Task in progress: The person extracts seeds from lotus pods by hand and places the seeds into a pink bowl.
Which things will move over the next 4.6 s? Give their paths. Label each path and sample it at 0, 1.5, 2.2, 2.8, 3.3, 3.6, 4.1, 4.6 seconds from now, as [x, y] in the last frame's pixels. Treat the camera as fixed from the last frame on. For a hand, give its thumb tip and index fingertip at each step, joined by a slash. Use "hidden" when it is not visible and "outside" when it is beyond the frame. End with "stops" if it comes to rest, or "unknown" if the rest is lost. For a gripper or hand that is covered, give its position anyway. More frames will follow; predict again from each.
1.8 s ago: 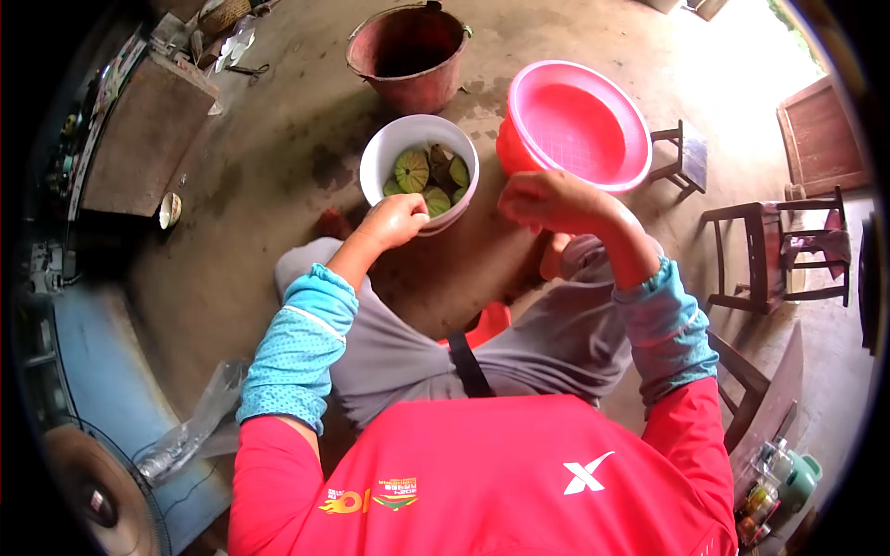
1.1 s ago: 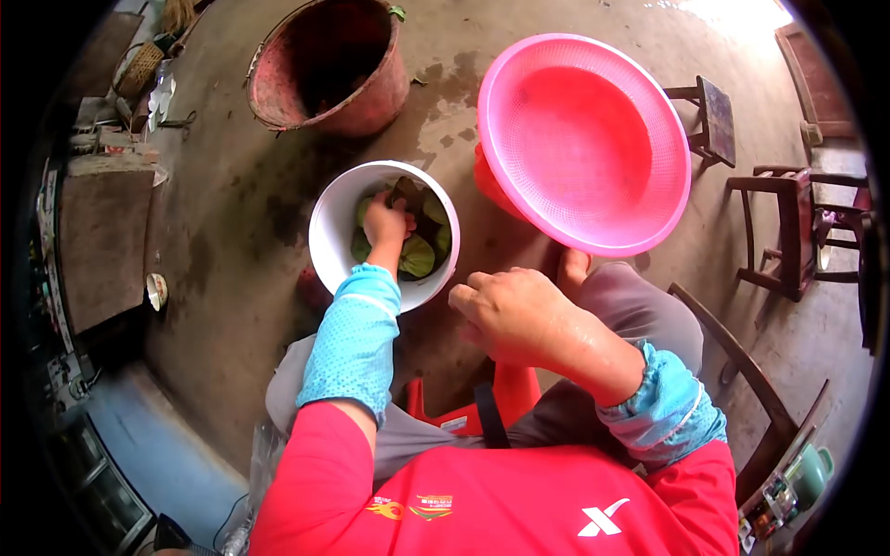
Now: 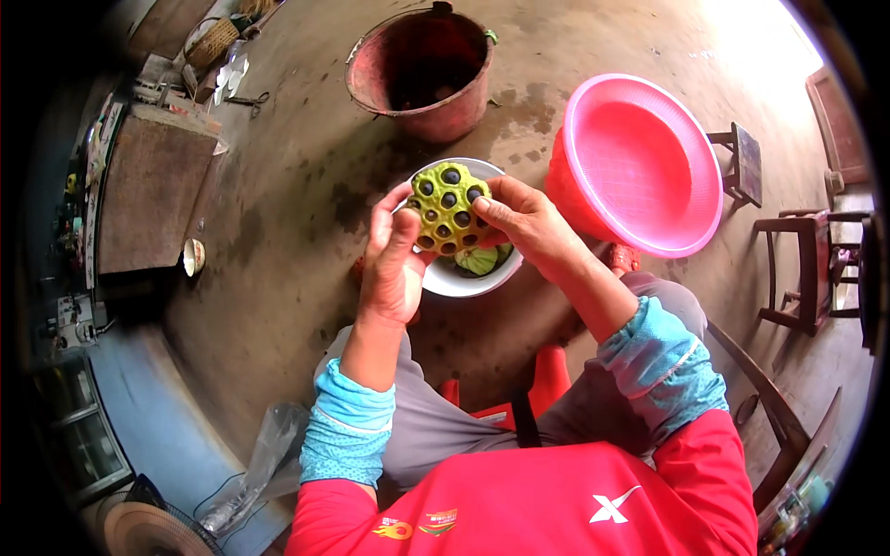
yellow-green lotus pod with open holes: [448, 208] [433, 225] [449, 240] [441, 217] [441, 231] [447, 214] [442, 222] [451, 229]
handful of dark lotus seeds: hidden hidden hidden hidden hidden [501, 205] [504, 214] [506, 223]
left hand: [404, 211]/[408, 185] [428, 216]/[425, 189] [460, 231]/[450, 201] [445, 204]/[431, 187] [454, 225]/[448, 202] [448, 209]/[434, 186] [454, 214]/[446, 201] [455, 211]/[450, 188]
right hand: [475, 198]/[467, 196] [487, 160]/[480, 165] [456, 198]/[471, 186] [471, 169]/[470, 185] [462, 201]/[478, 197] [498, 173]/[484, 184] [455, 203]/[474, 202] [496, 190]/[480, 188]

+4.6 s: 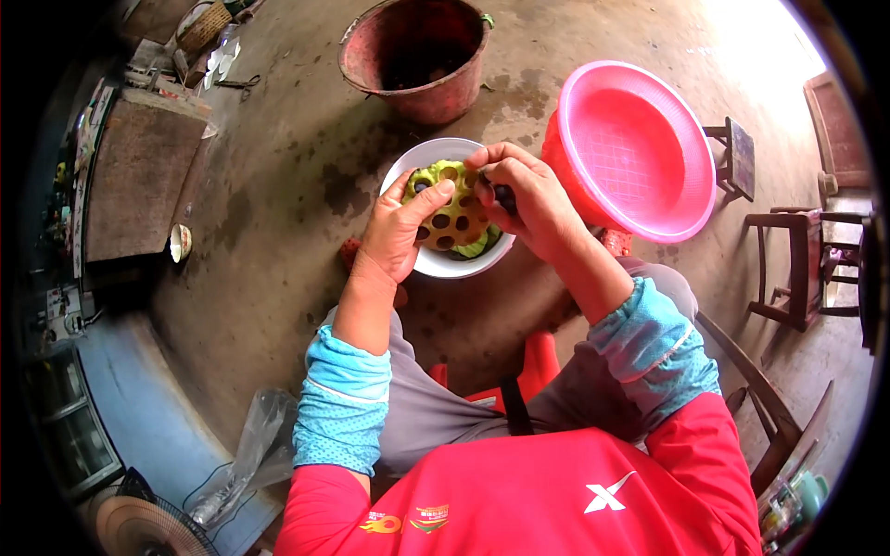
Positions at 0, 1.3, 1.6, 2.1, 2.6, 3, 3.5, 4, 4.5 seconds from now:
yellow-green lotus pod with open holes: [445, 206] [439, 209] [437, 201] [453, 198] [465, 189] [463, 187] [447, 197] [452, 192] [460, 205]
handful of dark lotus seeds: [503, 197] hidden [512, 168] [594, 136] [622, 176] [644, 128] stops
handful of dark lotus seeds: hidden hidden hidden hidden hidden hidden [480, 178] [502, 164] hidden
left hand: [450, 188]/[445, 165] [441, 207]/[446, 182] [425, 189]/[431, 157] [438, 189]/[441, 161] [444, 173]/[458, 153] [463, 183]/[454, 155] [448, 189]/[437, 158] [451, 184]/[438, 156] [474, 194]/[461, 181]
right hand: [492, 167]/[475, 166] [472, 177]/[474, 185] [522, 137]/[484, 134] [631, 101]/[577, 91] [626, 134]/[634, 123] [491, 194]/[505, 170] [483, 184]/[480, 178] [506, 171]/[498, 160] [468, 195]/[492, 179]

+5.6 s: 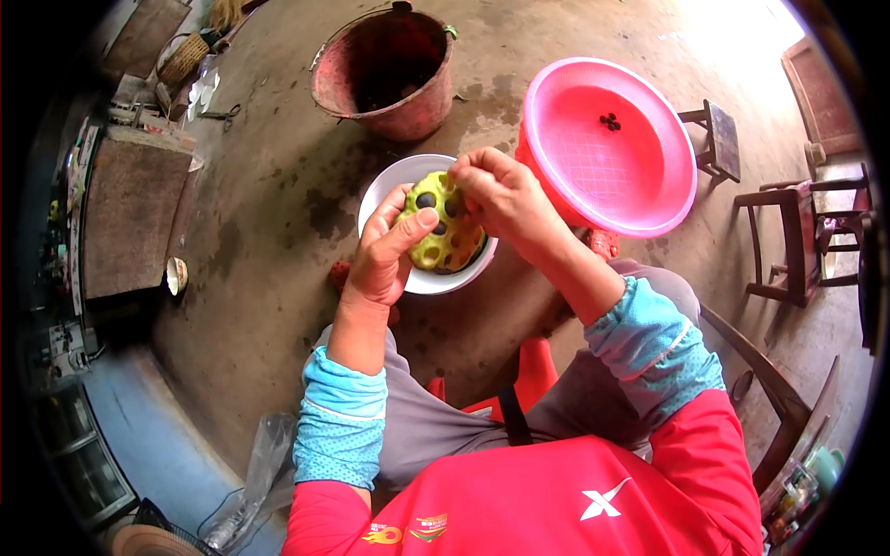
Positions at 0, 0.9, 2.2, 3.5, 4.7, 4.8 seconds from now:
yellow-green lotus pod with open holes: [442, 222] [439, 227] [427, 211] [433, 217] [407, 179] [396, 169]
handful of dark lotus seeds: hidden hidden [498, 195] [497, 207] [615, 124] [615, 124]
left hand: [432, 216]/[434, 181] [416, 222]/[426, 194] [395, 185]/[403, 176] [390, 180]/[405, 187] [378, 162]/[398, 165] [362, 152]/[383, 154]
right hand: [457, 174]/[460, 181] [455, 189]/[463, 191] [486, 157]/[471, 180] [483, 185]/[460, 192] [521, 126]/[507, 125] [504, 134]/[492, 134]

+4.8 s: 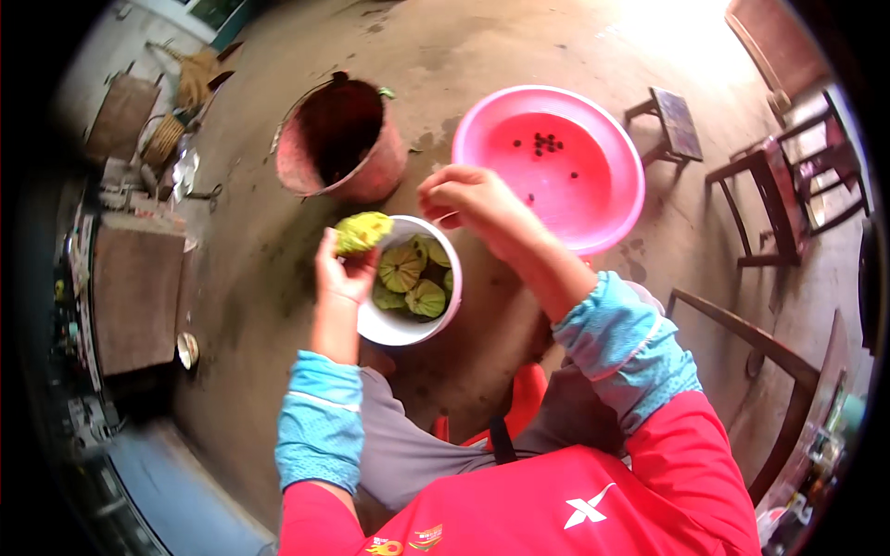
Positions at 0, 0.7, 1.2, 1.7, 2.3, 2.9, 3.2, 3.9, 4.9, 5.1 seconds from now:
yellow-green lotus pod with open holes: [362, 232] [343, 162] stops
left hand: [328, 222]/[349, 220] [400, 262]/[406, 252] [409, 270]/[417, 267] [413, 273]/[420, 273] unknown
right hand: [438, 188]/[429, 190] [424, 306]/[425, 299] [428, 313]/[425, 306] [432, 316]/[428, 308] stops

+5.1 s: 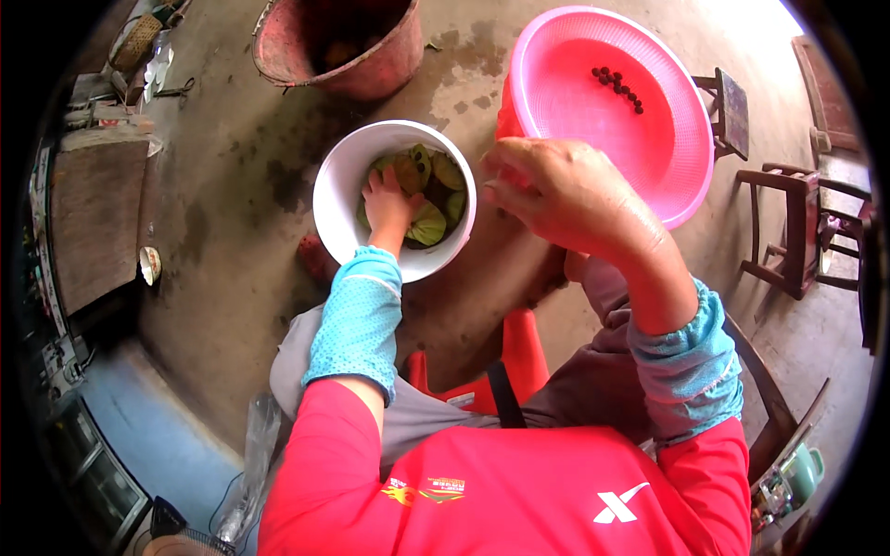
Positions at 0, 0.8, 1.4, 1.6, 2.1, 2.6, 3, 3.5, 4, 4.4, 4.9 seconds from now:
large round green lotus pod: [394, 175] [380, 197] [371, 199] [365, 200] [358, 191] [308, 178] [301, 197] [339, 190] [391, 217] [417, 237] [490, 298]
left hand: [416, 196]/[389, 165] [315, 206]/[364, 166] [336, 214]/[331, 166] [314, 217]/[320, 165] [324, 210]/[325, 161] [214, 201]/[266, 153] [210, 205]/[257, 174] [251, 186]/[306, 161] [334, 191]/[366, 167] [345, 196]/[398, 186] [306, 170]/[351, 173]
right hand: [494, 189]/[504, 172] [431, 156]/[433, 138] [418, 156]/[409, 162] [415, 156]/[407, 165] [426, 150]/[411, 155] [423, 131]/[410, 135] [422, 158]/[418, 160] [420, 141]/[412, 138] [415, 183]/[411, 177] [445, 223]/[435, 210] [498, 291]/[487, 274]

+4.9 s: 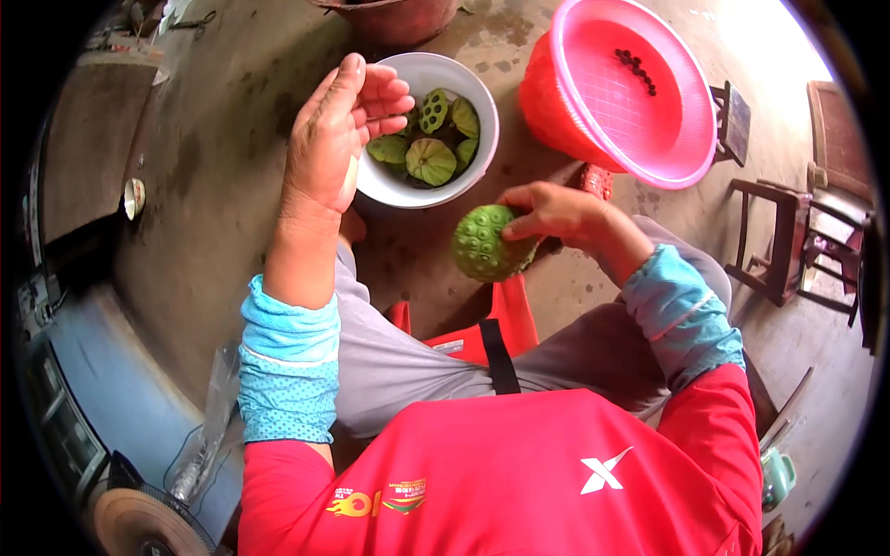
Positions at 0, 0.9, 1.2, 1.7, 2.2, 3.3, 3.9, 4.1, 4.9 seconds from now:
large round green lotus pod: [494, 242] [475, 225] stops
light green ribbed lotus pod: [431, 160] [431, 160] [427, 160] [425, 164] [397, 150] [424, 267] [437, 233] [423, 229] [307, 205]
left hand: [356, 58]/[394, 78] [240, 111]/[282, 98] [248, 115]/[287, 99] [244, 118]/[276, 108] [253, 108]/[288, 99] [361, 106]/[356, 85] [329, 99]/[352, 88] [300, 92]/[325, 85] [267, 105]/[293, 93]
right hand: [504, 233]/[492, 219] [445, 271]/[451, 269] [428, 175]/[430, 141] [431, 147]/[439, 130] [423, 153]/[405, 119] [463, 272]/[448, 245] [465, 258]/[466, 248] [434, 246]/[435, 242] [477, 168]/[476, 158]

